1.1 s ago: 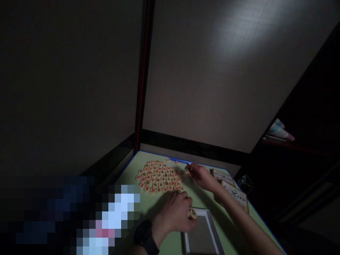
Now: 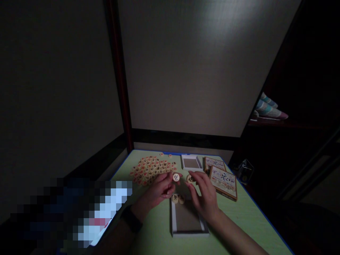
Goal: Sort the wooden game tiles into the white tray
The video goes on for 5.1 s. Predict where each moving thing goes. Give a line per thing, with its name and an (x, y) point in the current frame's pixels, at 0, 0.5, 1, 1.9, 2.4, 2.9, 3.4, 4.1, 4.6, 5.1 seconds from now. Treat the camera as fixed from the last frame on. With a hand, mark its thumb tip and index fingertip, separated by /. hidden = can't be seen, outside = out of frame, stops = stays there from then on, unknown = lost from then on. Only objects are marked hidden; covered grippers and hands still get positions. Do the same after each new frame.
round wooden tile with black character: (190, 178) (181, 186) (188, 181) (175, 207) stops
round wooden tile with black character: (176, 177) (178, 188) hidden hidden hidden hidden hidden hidden hidden hidden
left hand: (175, 175)/(178, 181) (181, 186)/(181, 187) (178, 179)/(177, 179) (174, 189)/(175, 197) (175, 190)/(175, 199) (175, 190)/(178, 195) (175, 194)/(178, 197) stops
right hand: (190, 184)/(188, 173) (180, 192)/(178, 179) (188, 188)/(187, 181) (181, 215)/(176, 212) (181, 211)/(176, 211) (192, 204)/(187, 201) (187, 202)/(185, 201) (184, 202)/(183, 201) stops

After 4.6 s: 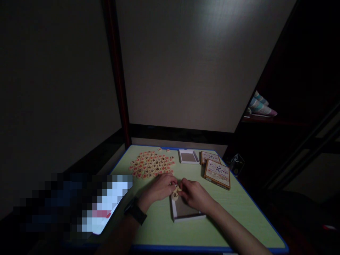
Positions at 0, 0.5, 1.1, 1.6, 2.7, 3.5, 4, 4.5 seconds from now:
left hand: (173, 186)/(177, 190) (173, 186)/(177, 189) (179, 190)/(178, 189) (178, 200)/(178, 188) (178, 199)/(178, 189) (173, 177)/(173, 177) (164, 171)/(165, 173) (166, 175)/(168, 176)
right hand: (182, 193)/(181, 191) (182, 192)/(181, 191) (186, 192)/(185, 190) (189, 187)/(188, 185) (187, 188)/(186, 187) (193, 173)/(193, 170) (192, 174)/(190, 171) (192, 175)/(189, 172)

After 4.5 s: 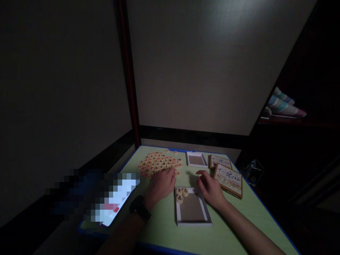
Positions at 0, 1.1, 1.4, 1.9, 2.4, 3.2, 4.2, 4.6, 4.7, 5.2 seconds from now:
round wooden tile with black character: hidden hidden hidden hidden (195, 173) (191, 198) (187, 200) stops
left hand: (172, 177)/(174, 177) (171, 159)/(173, 158) (171, 160)/(174, 158) (171, 161)/(175, 157) (194, 172)/(192, 176) (183, 169)/(179, 177) (182, 176)/(179, 183) (180, 178)/(179, 183) stops
right hand: (198, 179)/(196, 175) (199, 179)/(196, 176) (199, 179)/(195, 177) (199, 179)/(195, 177) (196, 181)/(196, 171) (194, 200)/(192, 198) (194, 196)/(191, 197) (184, 162)/(181, 163) (182, 162)/(180, 163) (186, 161)/(181, 159)

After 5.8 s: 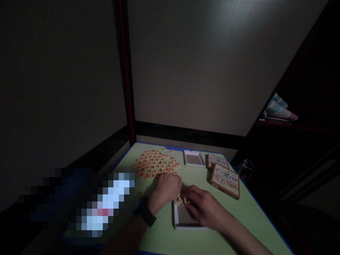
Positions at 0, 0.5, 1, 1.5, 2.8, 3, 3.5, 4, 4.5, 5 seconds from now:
round wooden tile with black character: hidden hidden hidden hidden hidden hidden hidden (171, 152) (191, 173) (190, 173)
left hand: (177, 181)/(176, 185) (178, 181)/(176, 185) (178, 181)/(176, 184) (178, 181)/(176, 185) (181, 182)/(178, 186) (181, 181)/(178, 186) (181, 182)/(179, 185) (173, 167)/(173, 166) (192, 174)/(191, 170) (188, 170)/(187, 168)
right hand: (188, 205)/(181, 201) (189, 205)/(184, 203) (189, 205)/(186, 204) (190, 205)/(186, 204) (167, 163)/(164, 164) (166, 163)/(164, 163) (162, 160)/(160, 161) (174, 158)/(171, 153) (192, 176)/(190, 171) (191, 177)/(188, 170)

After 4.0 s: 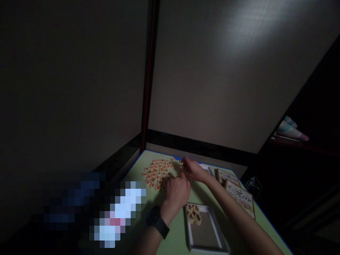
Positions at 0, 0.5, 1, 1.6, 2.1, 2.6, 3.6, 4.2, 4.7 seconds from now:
round wooden tile with black character: (182, 164) (205, 188) (204, 189) (207, 190) (208, 194) (196, 234) (194, 233) (191, 229) (191, 228)
left hand: (185, 180)/(184, 179) (207, 190)/(204, 186) (203, 185)/(200, 183) (204, 185)/(201, 189) (207, 190)/(204, 189) (193, 182)/(188, 190) (190, 188)/(185, 193) stops
right hand: (184, 170)/(181, 165) (205, 192)/(203, 186) (205, 193)/(202, 185) (208, 196)/(205, 186) (206, 197)/(206, 191) (203, 241)/(198, 238) (200, 240)/(196, 238) (198, 236)/(194, 236) (201, 238)/(198, 239)

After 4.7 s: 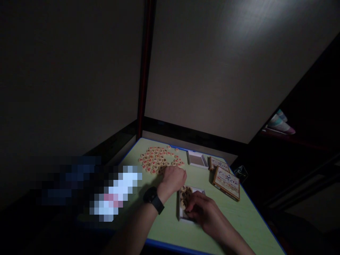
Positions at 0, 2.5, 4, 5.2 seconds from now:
left hand: (184, 171)/(180, 176) (187, 179)/(190, 172) (194, 163)/(189, 164) (194, 167)/(195, 167)
right hand: (191, 212)/(188, 213) (147, 152)/(143, 147) (192, 171)/(189, 165) (195, 171)/(192, 165)

